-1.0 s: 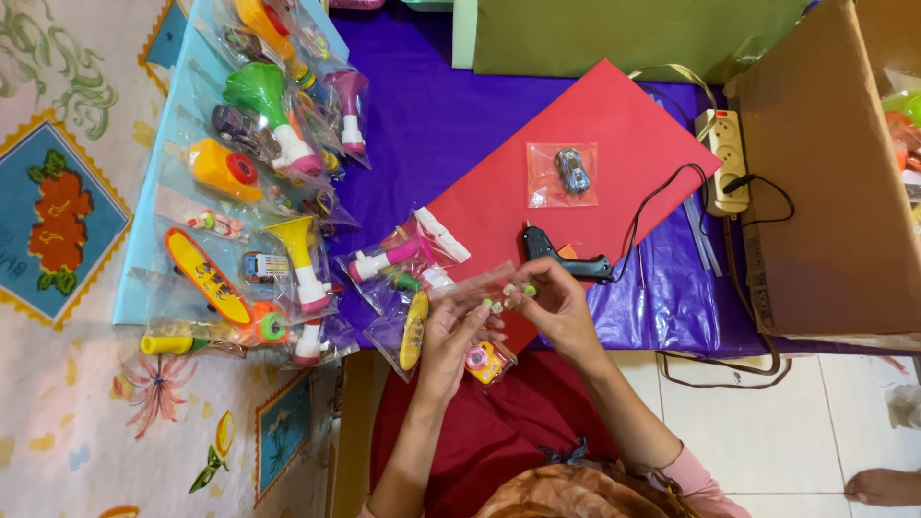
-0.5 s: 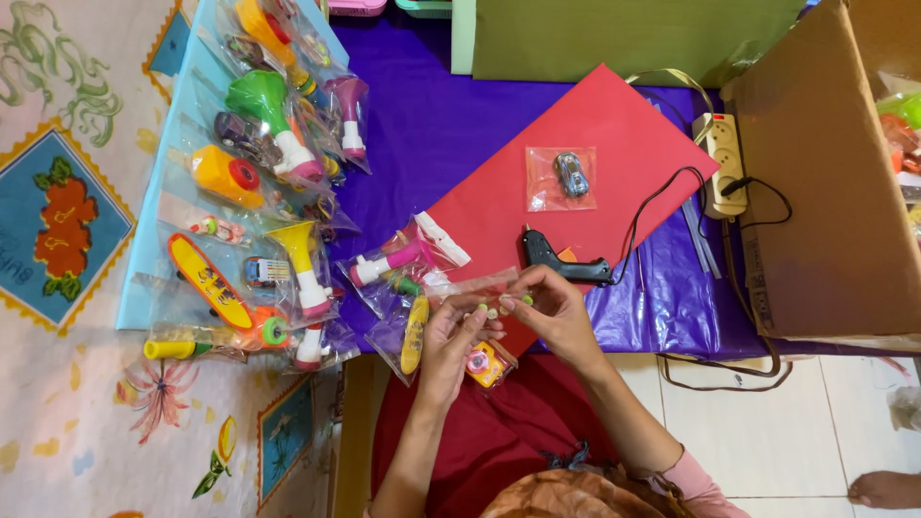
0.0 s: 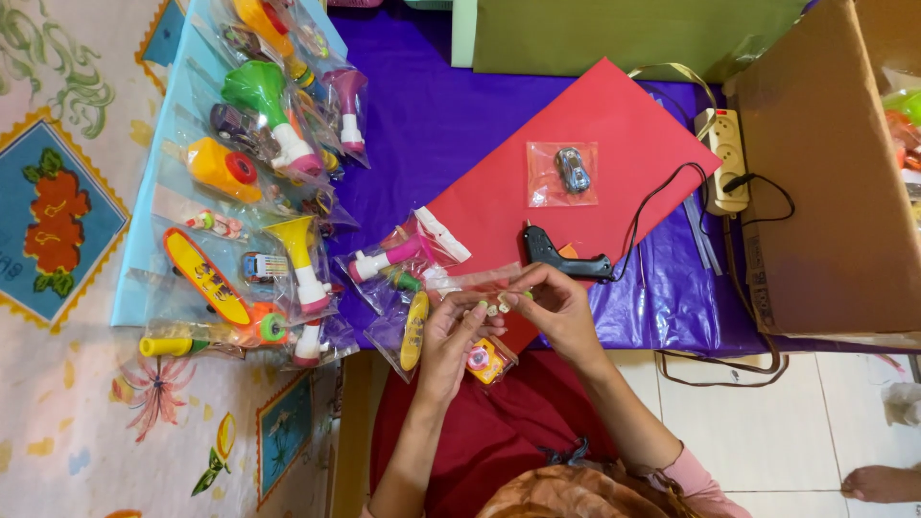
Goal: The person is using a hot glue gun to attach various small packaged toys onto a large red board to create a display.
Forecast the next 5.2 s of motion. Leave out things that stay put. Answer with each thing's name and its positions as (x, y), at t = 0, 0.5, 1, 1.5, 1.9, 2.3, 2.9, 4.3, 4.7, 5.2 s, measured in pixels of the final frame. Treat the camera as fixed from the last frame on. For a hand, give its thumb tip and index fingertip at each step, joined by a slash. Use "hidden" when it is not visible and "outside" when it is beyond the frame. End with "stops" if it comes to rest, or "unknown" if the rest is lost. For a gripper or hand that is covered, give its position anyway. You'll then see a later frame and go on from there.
left hand: (480, 309)/(483, 299) (479, 306)/(478, 296) (479, 304)/(480, 301) (480, 305)/(479, 304) (486, 306)/(478, 293) (485, 310)/(482, 301) (488, 309)/(476, 292) (459, 296)/(466, 287) (450, 298)/(459, 296) (473, 303)/(474, 284)
right hand: (507, 300)/(513, 292) (489, 316)/(494, 280) (494, 312)/(495, 294) (494, 313)/(495, 288) (498, 316)/(502, 291) (501, 309)/(506, 278) (497, 316)/(500, 296) (496, 321)/(492, 282) (488, 334)/(479, 296) (490, 310)/(486, 290)

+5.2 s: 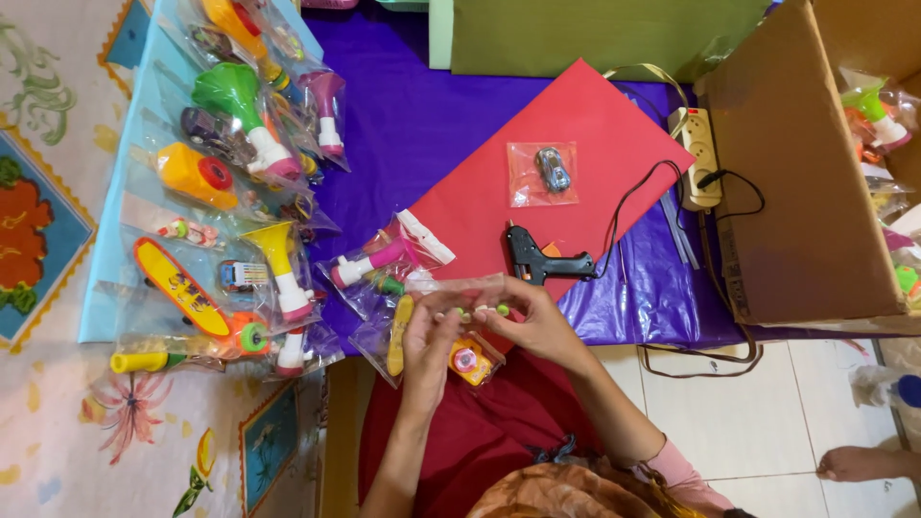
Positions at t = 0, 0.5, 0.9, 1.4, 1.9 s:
left hand: (455, 312)/(455, 293) (476, 320)/(472, 300) (478, 319)/(474, 302) (472, 321)/(475, 312) (437, 314)/(444, 306)
right hand: (472, 318)/(468, 298) (482, 312)/(477, 297) (486, 312)/(485, 300) (493, 307)/(493, 301) (473, 325)/(476, 324)

